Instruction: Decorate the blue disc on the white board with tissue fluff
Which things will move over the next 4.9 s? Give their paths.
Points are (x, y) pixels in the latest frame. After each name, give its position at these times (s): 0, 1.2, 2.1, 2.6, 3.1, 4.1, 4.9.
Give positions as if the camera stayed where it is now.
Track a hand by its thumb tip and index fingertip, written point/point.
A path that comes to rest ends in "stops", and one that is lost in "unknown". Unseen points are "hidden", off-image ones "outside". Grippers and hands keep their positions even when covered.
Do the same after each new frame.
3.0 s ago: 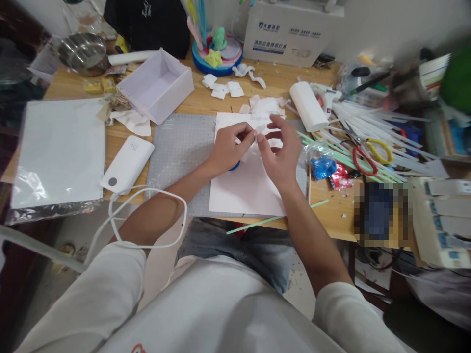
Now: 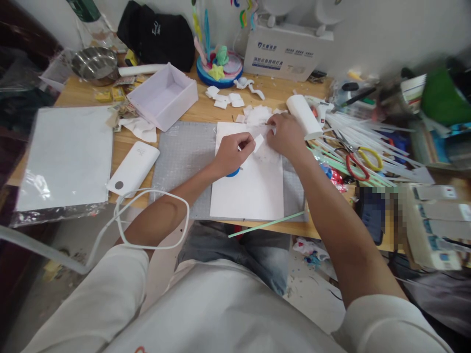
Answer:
left hand: (254, 143)/(248, 152) (253, 143)/(249, 152) (254, 141)/(256, 140) (254, 141)/(262, 136) (252, 141)/(262, 136) (258, 140)/(261, 141) (256, 131)/(252, 142)
right hand: (272, 132)/(266, 126) (275, 117)/(266, 108) (266, 132)/(272, 126) (258, 139)/(259, 140) (259, 138)/(261, 141) (257, 137)/(259, 143) (265, 133)/(264, 141)

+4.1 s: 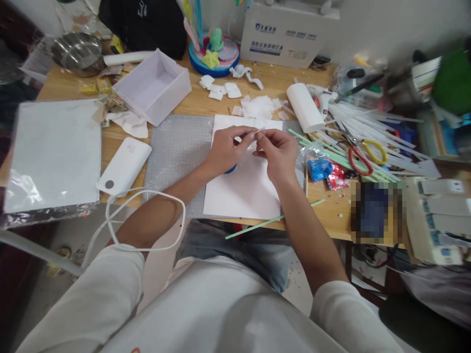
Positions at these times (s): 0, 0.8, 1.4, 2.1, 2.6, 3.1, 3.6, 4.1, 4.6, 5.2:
left hand: (255, 134)/(259, 135) (253, 124)/(249, 136) (251, 130)/(250, 127) (253, 131)/(251, 136) (254, 132)/(255, 138) (253, 137)/(259, 136) (256, 135)/(258, 137) stops

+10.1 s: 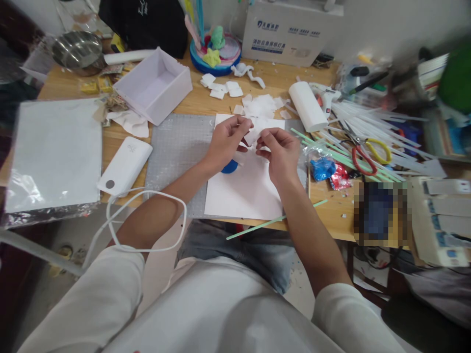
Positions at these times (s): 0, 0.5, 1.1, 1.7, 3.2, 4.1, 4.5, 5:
right hand: (260, 127)/(261, 137) (253, 133)/(257, 137) (260, 126)/(261, 138) (256, 131)/(258, 136) (253, 133)/(254, 137) (253, 133)/(255, 137) (253, 134)/(254, 137) (256, 131)/(258, 136)

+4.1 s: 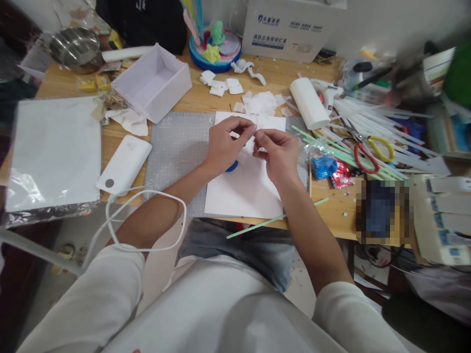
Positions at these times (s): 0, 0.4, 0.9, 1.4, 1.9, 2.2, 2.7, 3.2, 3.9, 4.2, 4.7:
right hand: (254, 131)/(255, 134) (253, 131)/(254, 134) (257, 128)/(258, 134) (256, 128)/(258, 134) (256, 128)/(257, 134) (257, 129)/(258, 135) (256, 132)/(255, 137) (257, 132)/(257, 138) (248, 134)/(255, 131) (251, 130)/(251, 128) (267, 122)/(265, 134)

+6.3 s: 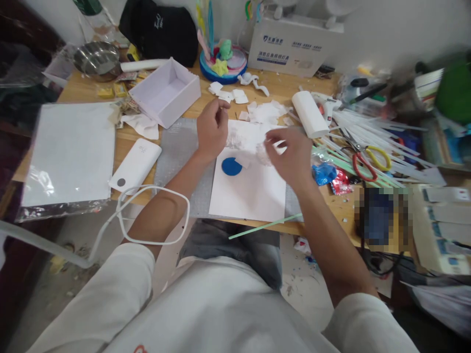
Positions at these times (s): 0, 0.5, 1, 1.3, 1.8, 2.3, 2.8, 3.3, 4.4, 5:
small white tissue piece: (243, 162) (262, 151) (255, 138) (255, 139) (256, 138) (257, 141) stops
left hand: (226, 108)/(230, 110) (235, 112)/(238, 115) (254, 130)/(250, 136) (255, 132)/(250, 141) (260, 133)/(254, 131) (260, 134)/(256, 136) (263, 132)/(257, 139) (262, 135)/(259, 138) (262, 135)/(260, 142) (262, 137)/(257, 142)
right hand: (266, 141)/(264, 136) (263, 143)/(260, 142) (259, 132)/(262, 135) (258, 135)/(261, 139) (259, 135)/(260, 139) (258, 137)/(259, 139) (259, 136)/(260, 140) (261, 134)/(262, 141) (260, 136)/(262, 142) (261, 141)/(260, 144)

